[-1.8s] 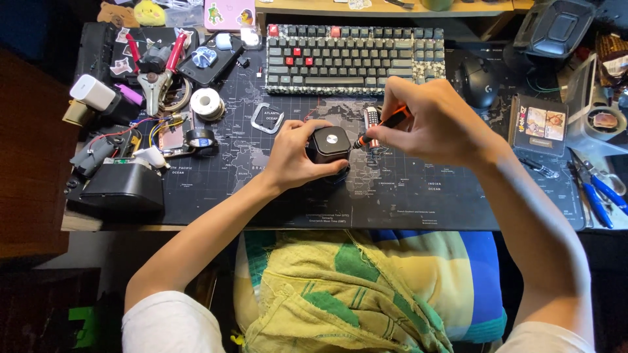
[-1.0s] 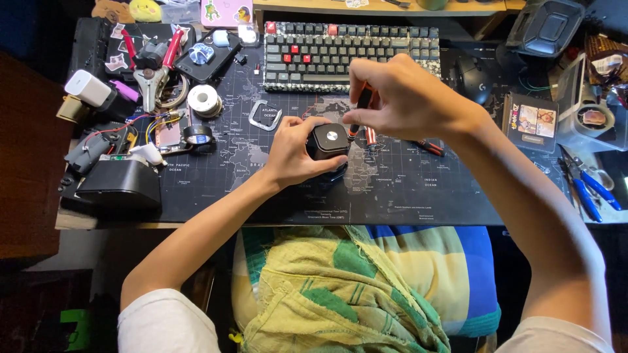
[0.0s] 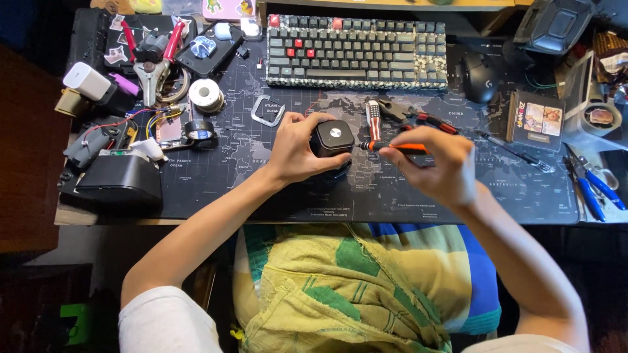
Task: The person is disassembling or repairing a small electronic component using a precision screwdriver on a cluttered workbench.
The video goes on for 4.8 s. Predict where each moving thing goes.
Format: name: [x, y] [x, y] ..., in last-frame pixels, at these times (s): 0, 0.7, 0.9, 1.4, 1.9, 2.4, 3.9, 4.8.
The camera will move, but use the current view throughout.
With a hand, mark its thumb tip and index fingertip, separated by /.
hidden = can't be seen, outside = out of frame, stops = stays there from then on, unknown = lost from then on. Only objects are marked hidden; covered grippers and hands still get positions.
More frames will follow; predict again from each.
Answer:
orange and black precision screwdriver: [400, 148] [400, 153] [400, 148] [395, 146] [381, 127] [374, 117] [387, 94] [398, 100]
left hand: [347, 158]/[334, 123] [346, 158]/[332, 123] [345, 157]/[332, 123] [346, 158]/[333, 122] [347, 159]/[334, 123] [349, 159]/[336, 123] [337, 167]/[330, 114] [343, 176]/[334, 121]
right hand: [384, 150]/[390, 145] [392, 152]/[393, 152] [390, 147]/[389, 146] [384, 145]/[382, 143] [374, 139]/[369, 135] [359, 132]/[364, 132] [369, 103]/[396, 42] [372, 118]/[412, 77]

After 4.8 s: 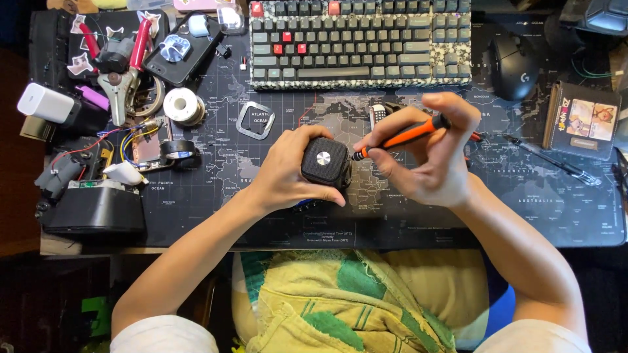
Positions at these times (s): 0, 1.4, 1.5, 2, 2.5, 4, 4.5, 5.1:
black cube-shaped device with silver disc: [327, 163] [324, 165] [323, 164] [324, 167] [325, 163] [324, 165] [324, 163] [324, 176]
orange and black precision screwdriver: [404, 136] [353, 144] [344, 164] [349, 161] [355, 150] [407, 168] [414, 171] [406, 167]
left hand: [342, 207]/[330, 140] [345, 198]/[328, 145] [344, 197]/[328, 143] [347, 197]/[329, 143] [346, 195]/[327, 141] [346, 201]/[328, 144] [341, 198]/[329, 137] [344, 203]/[337, 155]
right hand: [372, 153]/[423, 114] [344, 163]/[345, 143] [342, 169]/[342, 161] [342, 168]/[342, 155] [343, 164]/[343, 146] [395, 171]/[433, 167] [395, 172]/[422, 175] [388, 170]/[410, 167]

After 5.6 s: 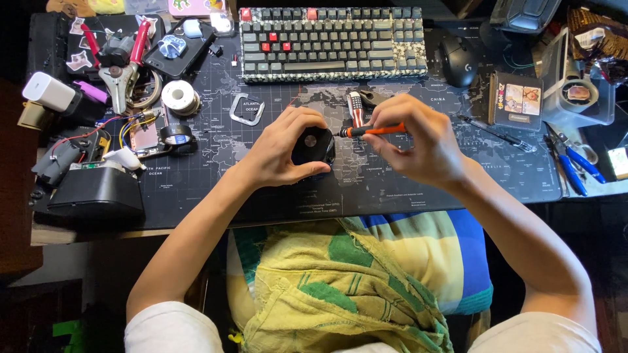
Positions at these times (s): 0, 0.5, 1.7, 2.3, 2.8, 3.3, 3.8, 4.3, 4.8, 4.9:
black cube-shaped device with silver disc: [314, 145] [318, 148] [326, 148] [326, 148] [323, 149] [323, 156] [324, 152] [324, 153] [318, 160] [320, 155]
orange and black precision screwdriver: [379, 129] [372, 135] [355, 127] [379, 117] [382, 152] [372, 162] [369, 163] [334, 168] [346, 180] [348, 183]
left hand: [332, 165]/[326, 127] [333, 159]/[327, 131] [333, 152]/[328, 133] [334, 151]/[329, 133] [345, 168]/[329, 131] [342, 176]/[342, 138] [342, 175]/[339, 136] [337, 172]/[339, 136] [331, 148]/[332, 139] [331, 148]/[338, 137]
right hand: [367, 132]/[376, 128] [361, 136]/[359, 137] [357, 133]/[360, 132] [375, 122]/[399, 108] [369, 157]/[388, 151] [357, 166]/[369, 162] [356, 167]/[366, 163] [348, 169]/[351, 174] [342, 166]/[340, 169] [345, 168]/[346, 173]

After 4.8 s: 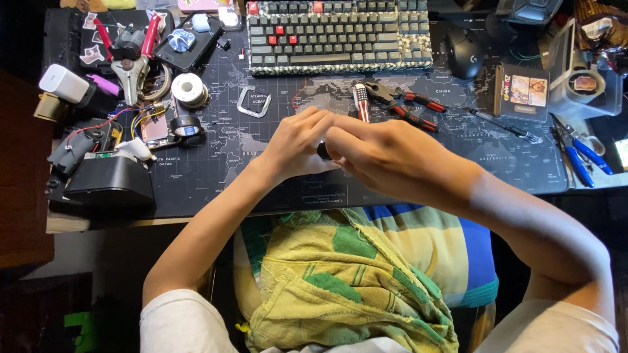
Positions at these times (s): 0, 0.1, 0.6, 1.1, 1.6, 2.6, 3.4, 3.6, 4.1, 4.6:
black cube-shaped device with silver disc: [323, 150] [326, 145] [329, 140] [328, 140] [317, 125] [312, 130] [315, 135] stops
orange and black precision screwdriver: [351, 167] [353, 170] [363, 181] [364, 181] [348, 145] [356, 148] [355, 147] [354, 147] hidden hidden
left hand: [336, 139]/[337, 129] [336, 139]/[343, 127] [343, 156]/[343, 125] [342, 159]/[341, 123] [341, 145]/[326, 104] [326, 152]/[329, 104] [331, 152]/[336, 126] stops
right hand: [347, 153]/[346, 155] [350, 155]/[351, 160] [358, 187]/[367, 204] [363, 188]/[369, 199] [365, 154]/[351, 144] [374, 157]/[348, 148] [374, 155]/[351, 151] [372, 156]/[352, 150] [360, 149]/[357, 152] [354, 150]/[355, 155]

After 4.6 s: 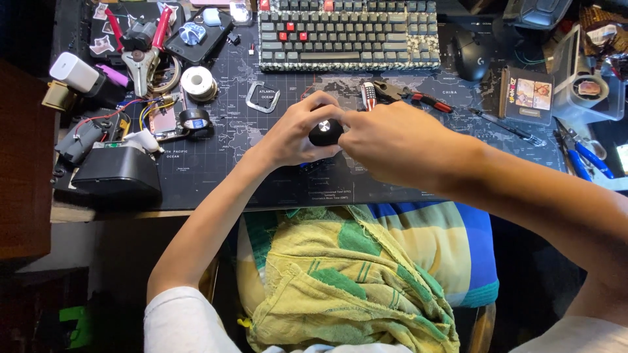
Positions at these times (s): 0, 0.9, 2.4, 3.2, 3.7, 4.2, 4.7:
black cube-shaped device with silver disc: [326, 130] [322, 132] [313, 134] [327, 128] [327, 125] [324, 119] [316, 116]
orange and black precision screwdriver: hidden hidden hidden [356, 143] [357, 146] [371, 116] [367, 112]
left hand: [337, 147]/[344, 122] [338, 144]/[337, 120] [337, 145]/[338, 117] [342, 143]/[343, 121] [343, 144]/[339, 105] [339, 146]/[340, 95] [337, 145]/[317, 85]
right hand: [367, 147]/[368, 152] [358, 137]/[366, 143] [350, 133]/[354, 139] [378, 149]/[359, 148] [373, 155]/[357, 149] [379, 121]/[373, 114] [372, 114]/[364, 109]

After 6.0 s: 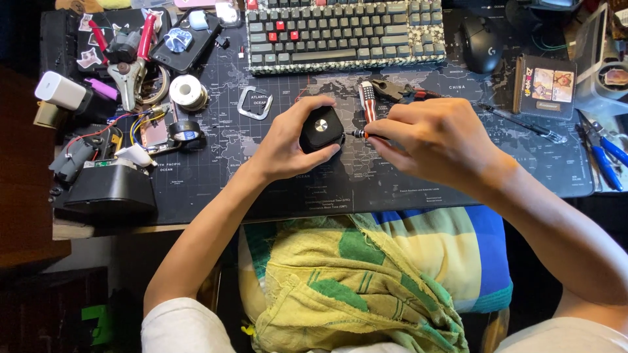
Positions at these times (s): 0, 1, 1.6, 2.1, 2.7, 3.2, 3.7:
orange and black precision screwdriver: [367, 134] [357, 134] [374, 134] [387, 133] [386, 146] [384, 140] [373, 136]
left hand: [337, 145]/[335, 101] [337, 145]/[335, 104] [337, 146]/[335, 106] [336, 144]/[332, 101] [338, 145]/[335, 103] [334, 148]/[340, 123] [338, 147]/[340, 125]
right hand: [374, 136]/[373, 135] [374, 133]/[379, 137] [361, 120]/[367, 134] [370, 136]/[375, 140] [366, 143]/[367, 140] [372, 140]/[369, 140] [373, 142]/[371, 138]

